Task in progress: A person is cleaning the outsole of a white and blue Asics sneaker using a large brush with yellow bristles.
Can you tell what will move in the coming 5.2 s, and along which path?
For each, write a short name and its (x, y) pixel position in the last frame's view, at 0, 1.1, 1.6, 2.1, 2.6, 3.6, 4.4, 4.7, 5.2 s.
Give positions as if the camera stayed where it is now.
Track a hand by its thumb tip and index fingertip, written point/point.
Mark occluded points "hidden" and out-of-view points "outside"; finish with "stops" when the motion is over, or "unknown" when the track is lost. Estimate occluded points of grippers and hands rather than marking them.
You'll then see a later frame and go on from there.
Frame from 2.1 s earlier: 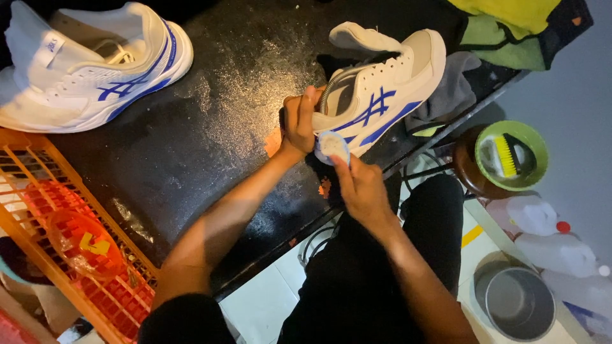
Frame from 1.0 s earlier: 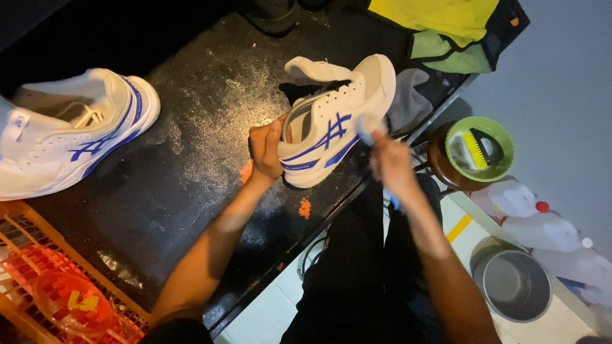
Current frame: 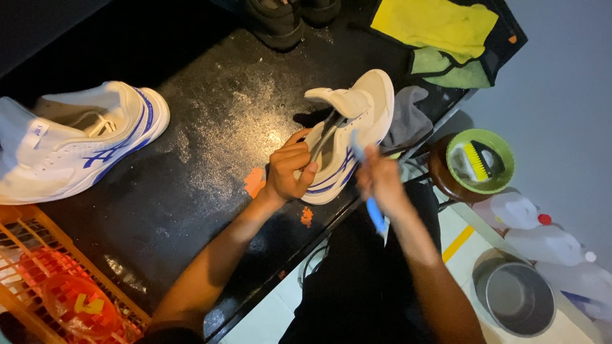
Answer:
blue brush with white bristles: (362, 162) (333, 172) (346, 160) (383, 125) (358, 146) (350, 142) (328, 147) (359, 121) (367, 137)
left hand: (317, 162)/(307, 174) (291, 140)/(297, 161) (293, 143)/(297, 164) (308, 156)/(303, 173) (314, 164)/(303, 177) (325, 168)/(322, 128) (330, 163)/(340, 124) (327, 160)/(336, 120) (333, 167)/(345, 130)
right hand: (373, 150)/(371, 180) (351, 195)/(335, 170) (365, 186)/(356, 171) (388, 148)/(384, 120) (368, 175)/(360, 143) (359, 172)/(350, 143) (340, 178)/(328, 156) (368, 156)/(362, 127) (375, 168)/(369, 140)

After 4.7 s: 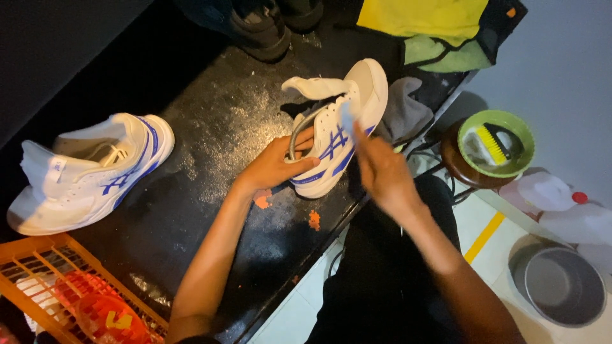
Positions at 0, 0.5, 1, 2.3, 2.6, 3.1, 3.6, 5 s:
white and blue Asics sneaker: (340, 126) (346, 129) (345, 131) (325, 144) (337, 126) stops
blue brush with white bristles: (349, 120) (360, 135) (383, 128) (372, 93) (325, 150) (360, 172) (355, 121) (370, 136)
grey and lime microfiber cloth: (404, 112) (404, 112) (404, 112) (360, 101) (342, 142) (348, 169) (337, 140) (367, 141)
left hand: (322, 163)/(326, 122) (329, 169)/(337, 131) (325, 167)/(337, 131) (310, 162)/(316, 126) (315, 166)/(322, 144) (317, 159)/(325, 121) (310, 135)/(325, 121) (306, 133)/(322, 119)
right hand: (363, 154)/(353, 126) (373, 165)/(362, 138) (390, 156)/(386, 129) (367, 134)/(373, 106) (326, 175)/(326, 141) (359, 197)/(359, 183) (347, 159)/(352, 133) (356, 161)/(362, 147)

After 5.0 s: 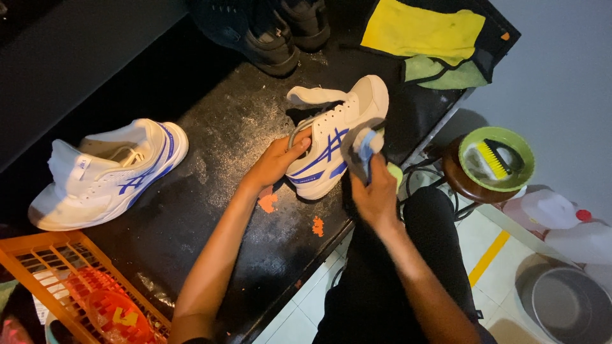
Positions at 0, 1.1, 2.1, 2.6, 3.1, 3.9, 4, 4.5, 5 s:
white and blue Asics sneaker: (335, 136) (333, 141) (346, 149) (322, 131) (322, 129) (325, 124) (325, 123) (317, 125) (312, 128)
blue brush with white bristles: (368, 148) (398, 118) (404, 175) (481, 171) (420, 110) (380, 139) (380, 137) (381, 133) (379, 131)
grey and lime microfiber cloth: (365, 153) (383, 128) (371, 212) (441, 193) (407, 131) (391, 151) (390, 151) (379, 152) (376, 153)
left hand: (308, 143)/(323, 132) (312, 153)/(319, 131) (328, 175)/(334, 134) (312, 170)/(319, 136) (304, 171)/(313, 140) (352, 132)/(318, 133) (349, 122)/(319, 131) (313, 106)/(300, 116) (332, 102)/(311, 108)
right hand: (355, 172)/(361, 159) (370, 148)/(378, 135) (382, 209)/(375, 199) (443, 182)/(452, 167) (394, 134)/(403, 119) (374, 154)/(375, 146) (375, 154)/(375, 145) (376, 150)/(376, 141) (374, 147)/(375, 139)

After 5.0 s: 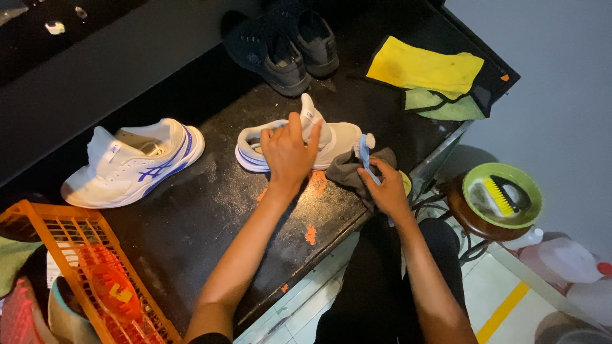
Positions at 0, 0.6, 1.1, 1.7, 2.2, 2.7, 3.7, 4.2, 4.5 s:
white and blue Asics sneaker: (301, 145) (288, 157) (283, 170) (266, 171) (263, 173) (278, 175) (276, 184) stops
blue brush with white bristles: (366, 156) (375, 154) (378, 156) (376, 159) (376, 162) (376, 156) (294, 184) (309, 179) (293, 198)
left hand: (320, 125)/(302, 129) (260, 99)/(262, 117) (267, 108)/(272, 126) (254, 108)/(255, 127) (251, 108)/(263, 128) (248, 119)/(264, 138) (268, 121)/(281, 146) (277, 123)/(282, 148) (281, 123)/(282, 150)
right hand: (361, 170)/(363, 163) (367, 168)/(369, 165) (368, 167)/(369, 165) (370, 175)/(370, 171) (372, 173)/(375, 159) (377, 174)/(381, 153) (302, 209)/(295, 186) (317, 202)/(309, 178) (307, 225)/(294, 202)

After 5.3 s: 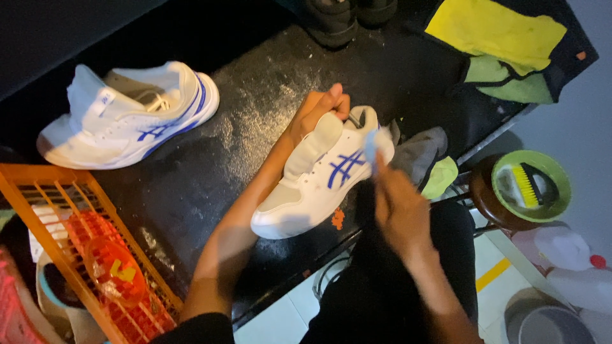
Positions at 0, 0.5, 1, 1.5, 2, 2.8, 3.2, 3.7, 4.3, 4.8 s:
white and blue Asics sneaker: (323, 174) (317, 179) (318, 182) (318, 171) (327, 166) (327, 169) (333, 155) (338, 147) (337, 158) (338, 159)
blue brush with white bristles: (377, 151) (327, 185) (380, 134) (329, 189) (349, 166) (358, 165) (362, 155) (368, 147) (348, 168) (337, 182)
left hand: (339, 86)/(333, 124) (341, 90)/(334, 132) (332, 85)/(332, 130) (328, 77)/(323, 119) (333, 83)/(330, 123) (325, 110)/(324, 140) (320, 129)/(334, 109) (346, 115)/(348, 112) (346, 136)/(348, 127) (350, 135)/(344, 127)
right hand: (380, 184)/(374, 154) (354, 214)/(332, 184) (392, 174)/(383, 142) (345, 224)/(335, 194) (354, 194)/(349, 167) (354, 189)/(362, 159) (359, 179)/(369, 151) (362, 169)/(373, 140) (366, 201)/(352, 176) (351, 215)/(336, 192)

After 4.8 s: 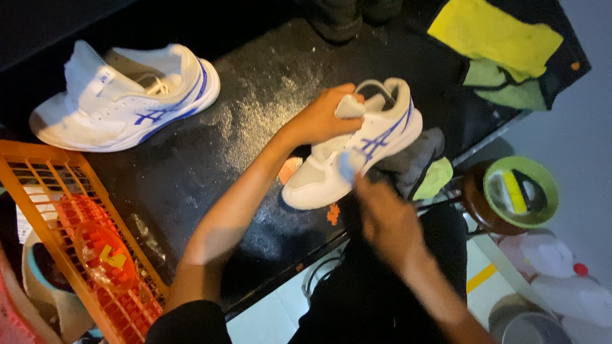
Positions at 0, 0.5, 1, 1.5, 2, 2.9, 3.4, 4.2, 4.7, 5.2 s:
white and blue Asics sneaker: (351, 146) (348, 148) (349, 146) (351, 148) (350, 148) (346, 147) (345, 142) (337, 139) stops
blue brush with white bristles: (350, 168) (398, 134) (378, 137) (400, 122) (367, 137) (400, 121) (391, 127) (410, 104) (363, 134) (418, 153)
left hand: (364, 123)/(359, 115) (354, 123)/(361, 114) (350, 123)/(361, 113) (354, 123)/(363, 114) (352, 123)/(361, 114) (357, 128)/(363, 120) (359, 124)/(362, 113) (354, 123)/(360, 113) (358, 122)/(362, 112) (364, 136)/(367, 121)
right hand: (362, 202)/(349, 178) (409, 179)/(408, 152) (388, 175)/(380, 159) (406, 166)/(403, 132) (383, 175)/(371, 143) (422, 158)/(408, 133) (407, 168)/(397, 137) (419, 142)/(414, 112) (383, 169)/(367, 144) (419, 177)/(419, 145)

